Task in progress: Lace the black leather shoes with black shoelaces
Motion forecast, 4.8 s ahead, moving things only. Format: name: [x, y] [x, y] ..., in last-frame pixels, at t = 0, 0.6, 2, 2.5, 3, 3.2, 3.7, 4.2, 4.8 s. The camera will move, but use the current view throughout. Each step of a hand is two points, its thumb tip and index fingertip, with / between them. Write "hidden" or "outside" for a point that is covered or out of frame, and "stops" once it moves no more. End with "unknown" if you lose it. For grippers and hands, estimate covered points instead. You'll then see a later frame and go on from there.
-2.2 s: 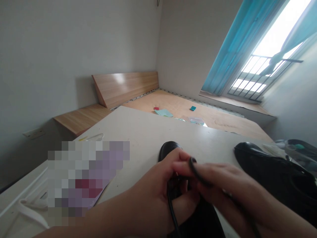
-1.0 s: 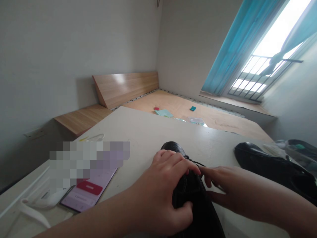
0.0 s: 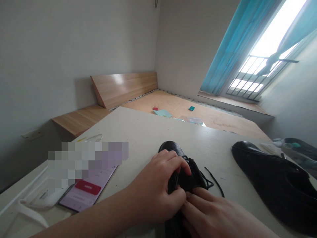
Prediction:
black leather shoe: [185, 188] [183, 194] [185, 192] [184, 200] [187, 206] [184, 209] [185, 212] [183, 212] [184, 215]
left hand: [175, 189]/[187, 180] [178, 183]/[190, 174] [179, 192]/[191, 184] [177, 186]/[189, 182] [179, 187]/[189, 187] [179, 186]/[185, 185] [177, 183]/[172, 186] [176, 183]/[176, 182] [177, 184]/[176, 183]
right hand: [186, 214]/[180, 217] [190, 211]/[173, 197] [192, 208]/[182, 210] unknown

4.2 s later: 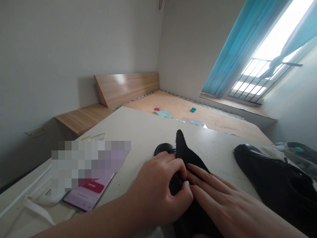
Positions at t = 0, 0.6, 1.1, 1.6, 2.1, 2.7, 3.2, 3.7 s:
black leather shoe: [191, 212] [191, 214] [184, 210] stops
black insole: [194, 167] [194, 166] [192, 166] [195, 172] [196, 175] [197, 182] [197, 184] [200, 183]
left hand: [183, 183]/[182, 182] [184, 185]/[183, 183] [182, 169]/[177, 181] [178, 161]/[176, 163] [187, 168]/[181, 179] [185, 166]/[180, 184] stops
right hand: [195, 228]/[183, 188] [193, 230]/[183, 189] [209, 199]/[185, 198] [212, 210]/[191, 202] [208, 200]/[199, 214] [205, 181]/[197, 190] [204, 187]/[199, 200] [222, 171]/[214, 174]

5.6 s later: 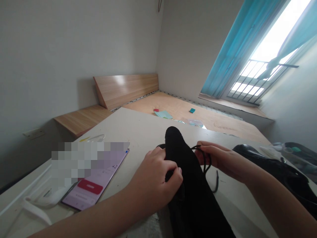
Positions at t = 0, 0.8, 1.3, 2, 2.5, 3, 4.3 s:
black leather shoe: [182, 205] [180, 206] [179, 199] [178, 207] [180, 214] [155, 159] [181, 202]
black shoelace: [206, 159] [214, 160] [223, 161] [186, 172] [227, 181] [204, 201] [182, 166]
left hand: [179, 168]/[176, 183] [178, 168]/[173, 184] [191, 208]/[187, 140] [178, 169]/[183, 189] outside/[215, 235] [205, 217]/[193, 220] [176, 164]/[179, 157]

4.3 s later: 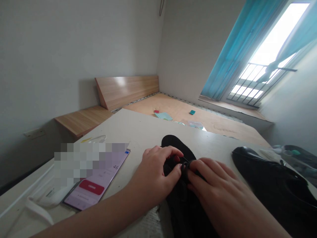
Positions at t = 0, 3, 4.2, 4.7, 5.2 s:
black leather shoe: [184, 202] [134, 114] [143, 116] stops
black leather shoe: [278, 186] [278, 186] hidden hidden [226, 195]
black insole: [184, 151] [128, 99] [137, 102] stops
black shoelace: [185, 167] [139, 97] [146, 100] stops
black shoelace: hidden hidden [276, 164] [254, 169] [208, 178]
left hand: [179, 165]/[182, 159] [191, 201]/[203, 193] unknown
right hand: [199, 181]/[183, 179] [146, 117]/[149, 114] unknown

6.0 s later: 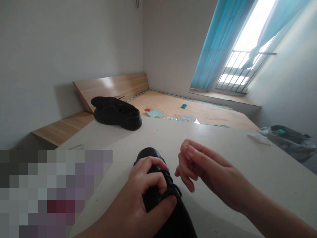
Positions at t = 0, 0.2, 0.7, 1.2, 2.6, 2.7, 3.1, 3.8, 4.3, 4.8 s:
black leather shoe: [168, 202] [163, 203] [165, 207] [163, 207] [170, 205] [170, 205] [172, 210] [173, 211] [172, 208] [170, 208]
black shoelace: [168, 182] [146, 179] [165, 177] [159, 168] [159, 159] [159, 161] [162, 166] [167, 175] [171, 161] [149, 181]
left hand: [172, 194]/[160, 202] [142, 156]/[142, 178] [163, 179]/[158, 190] unknown
right hand: [185, 145]/[188, 165] [166, 185]/[162, 183] [174, 176]/[180, 195] [166, 178]/[165, 182] [173, 177]/[171, 184] [173, 178]/[171, 184] [181, 189]/[182, 190] [176, 186]/[177, 187] [184, 151]/[190, 163] [171, 189]/[167, 185]

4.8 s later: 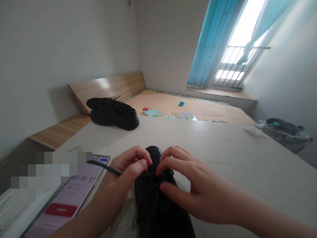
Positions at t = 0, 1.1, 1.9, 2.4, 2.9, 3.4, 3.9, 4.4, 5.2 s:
black shoelace: [141, 175] [169, 142] [175, 171] [173, 168] [170, 158] [187, 147] [163, 132] [165, 167] [185, 156]
left hand: [145, 159]/[147, 168] [141, 156]/[148, 137] [140, 173]/[148, 172] [138, 176]/[141, 176] [142, 157]/[140, 166] [138, 180]/[143, 175] [129, 136]/[143, 145] [143, 170]/[163, 162] [156, 203]/[168, 165]
right hand: [163, 182]/[158, 179] [181, 134]/[179, 141] [180, 172]/[175, 171] [173, 167]/[173, 164] [170, 149]/[170, 150] [191, 124]/[183, 129] [188, 127]/[178, 130] [165, 162]/[146, 162] [177, 143]/[178, 154]

